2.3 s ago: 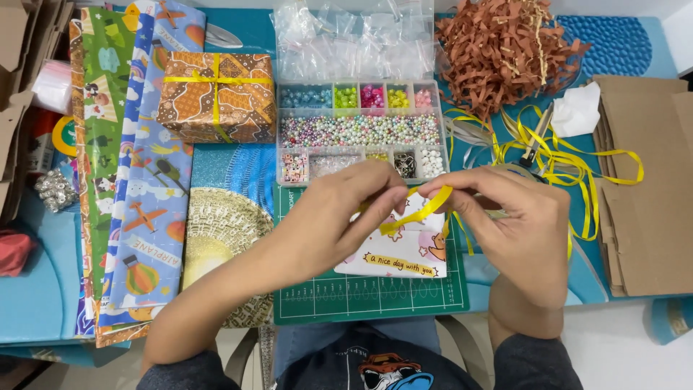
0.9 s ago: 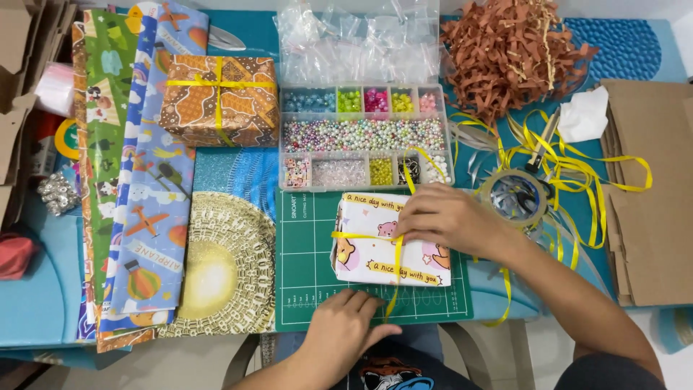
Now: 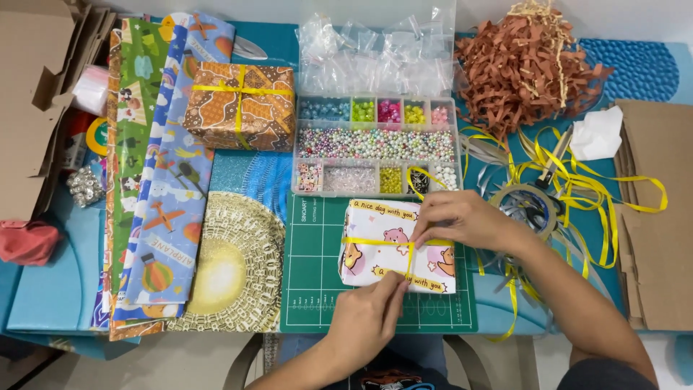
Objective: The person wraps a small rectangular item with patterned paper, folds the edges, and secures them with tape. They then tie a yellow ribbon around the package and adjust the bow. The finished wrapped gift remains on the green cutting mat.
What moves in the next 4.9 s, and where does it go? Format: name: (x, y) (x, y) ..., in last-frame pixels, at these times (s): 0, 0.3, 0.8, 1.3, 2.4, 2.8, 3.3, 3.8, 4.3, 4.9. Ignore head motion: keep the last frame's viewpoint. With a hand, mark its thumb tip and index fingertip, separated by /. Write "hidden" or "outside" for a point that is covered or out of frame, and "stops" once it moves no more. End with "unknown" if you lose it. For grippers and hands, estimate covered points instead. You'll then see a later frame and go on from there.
white cartoon-print wrapped gift box: (398, 246) (397, 245) (378, 250) (376, 254) (384, 273) (402, 269) (389, 256) stops
yellow ribbon length: (412, 245) (408, 245) (388, 252) (385, 257) (387, 281) (410, 275) (391, 256) (390, 255) (392, 245) (388, 239)
left hand: (403, 288)/(400, 288) (387, 292)/(391, 306) (348, 293)/(355, 308) (339, 283)/(350, 288) (336, 276)/(349, 261) (338, 256)/(345, 257) (328, 254)/(332, 254) (321, 254)/(314, 249) (397, 257)/(401, 236) (391, 243)/(394, 215)
right hand: (417, 242)/(414, 241) (414, 235)/(413, 234) (406, 232)/(416, 218) (405, 231)/(400, 232) (420, 265)/(402, 242) (451, 255)/(432, 248) (431, 263)/(421, 259) (453, 258)/(473, 253) (405, 245)/(410, 255) (406, 244)/(398, 236)

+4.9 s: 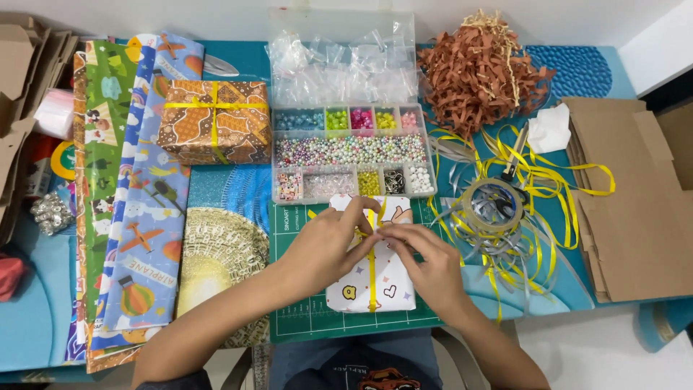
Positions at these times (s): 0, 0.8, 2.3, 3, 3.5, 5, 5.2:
white cartoon-print wrapped gift box: (370, 255) (370, 255) (383, 281) (384, 282) (391, 270) (391, 273) (384, 276)
yellow ribbon length: (374, 236) (367, 246) (378, 269) (385, 281) (392, 267) (387, 268) (385, 267)
left hand: (377, 239)/(377, 212) (394, 233)/(399, 199) (371, 269)/(377, 261) (368, 259)/(372, 252) (362, 258)/(365, 257) (356, 248)/(357, 250) (337, 219)/(338, 218)
right hand: (391, 240)/(382, 233) (368, 245)/(366, 243) (394, 273)/(384, 270) (394, 307)/(386, 298) (411, 273)/(401, 273) (401, 292)/(394, 288) (402, 293)/(396, 289)

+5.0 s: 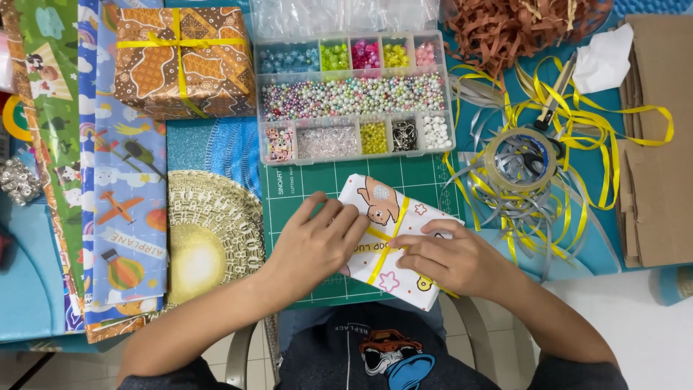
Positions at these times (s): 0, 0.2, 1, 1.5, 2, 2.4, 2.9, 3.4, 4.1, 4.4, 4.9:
white cartoon-print wrapped gift box: (395, 242) (388, 243) (382, 245) (385, 243) (386, 243) (387, 245) (390, 244) (394, 243) (399, 236) stops
yellow ribbon length: (391, 242) (388, 242) (385, 243) (386, 245) (384, 245) (386, 245) (391, 247) (397, 241) (403, 235) stops
left hand: (354, 220)/(356, 223) (331, 188)/(332, 188) (373, 232)/(370, 227) (363, 247)/(367, 241) (368, 255)/(361, 252) (365, 255)/(355, 247) (392, 255)/(390, 250) (387, 253)/(385, 254) (388, 240)/(386, 242) (392, 239)/(391, 241) (394, 241)/(391, 240)
right hand: (405, 266)/(398, 263) (407, 267)/(401, 264) (407, 262)/(398, 264) (408, 265)/(399, 265) (408, 261)/(401, 263) (410, 262)/(401, 265) (412, 257)/(407, 260) (416, 251)/(409, 255) (482, 212)/(473, 210) (435, 230)/(428, 225) (426, 245)/(430, 242)

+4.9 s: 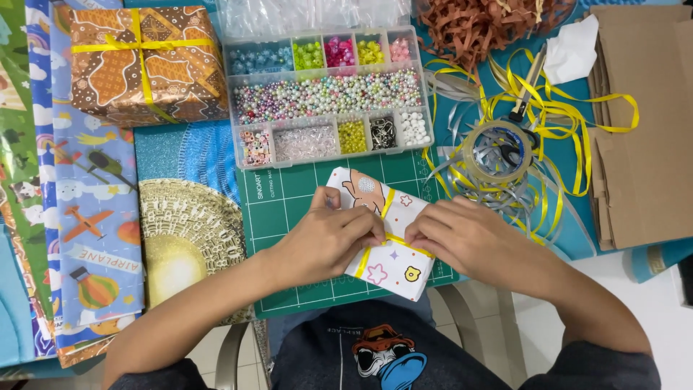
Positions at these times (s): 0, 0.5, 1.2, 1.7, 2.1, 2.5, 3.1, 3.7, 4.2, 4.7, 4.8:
yellow ribbon length: (386, 235) (383, 234) (380, 231) (380, 228) (380, 230) (380, 235) (375, 233) (375, 233) (370, 235) stops
left hand: (379, 241)/(376, 240) (378, 243)/(373, 242) (377, 246)/(377, 243) (377, 246)/(377, 243) (377, 239)/(368, 233) (375, 239)/(365, 217) (373, 238)/(367, 212) stops
right hand: (411, 243)/(415, 240) (391, 238)/(387, 231) (392, 234)/(385, 226) (387, 234)/(386, 215) (388, 231)/(386, 222) (385, 234)/(383, 227) (384, 232)/(381, 230) (391, 237)/(382, 236) (383, 238)/(370, 230) (381, 242)/(375, 241) (381, 240)/(375, 239)

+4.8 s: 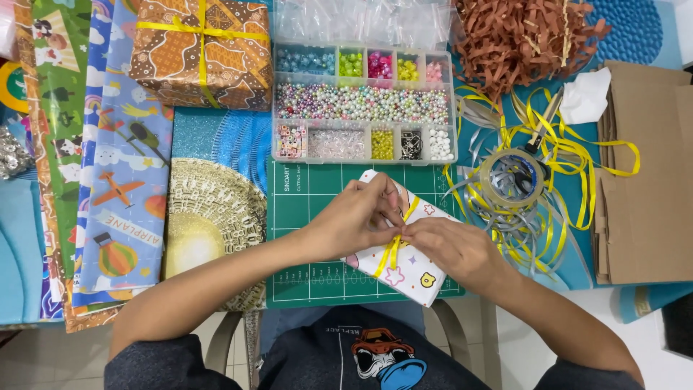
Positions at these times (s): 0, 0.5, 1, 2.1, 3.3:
left hand: (396, 235)/(396, 210) (396, 233)/(396, 211) (397, 232)/(393, 201) (382, 222)/(385, 196) (392, 239)/(397, 219)
right hand: (409, 242)/(406, 239) (403, 241)/(416, 247) (402, 253)/(415, 260) (414, 251)/(430, 266) (421, 272)/(430, 264)

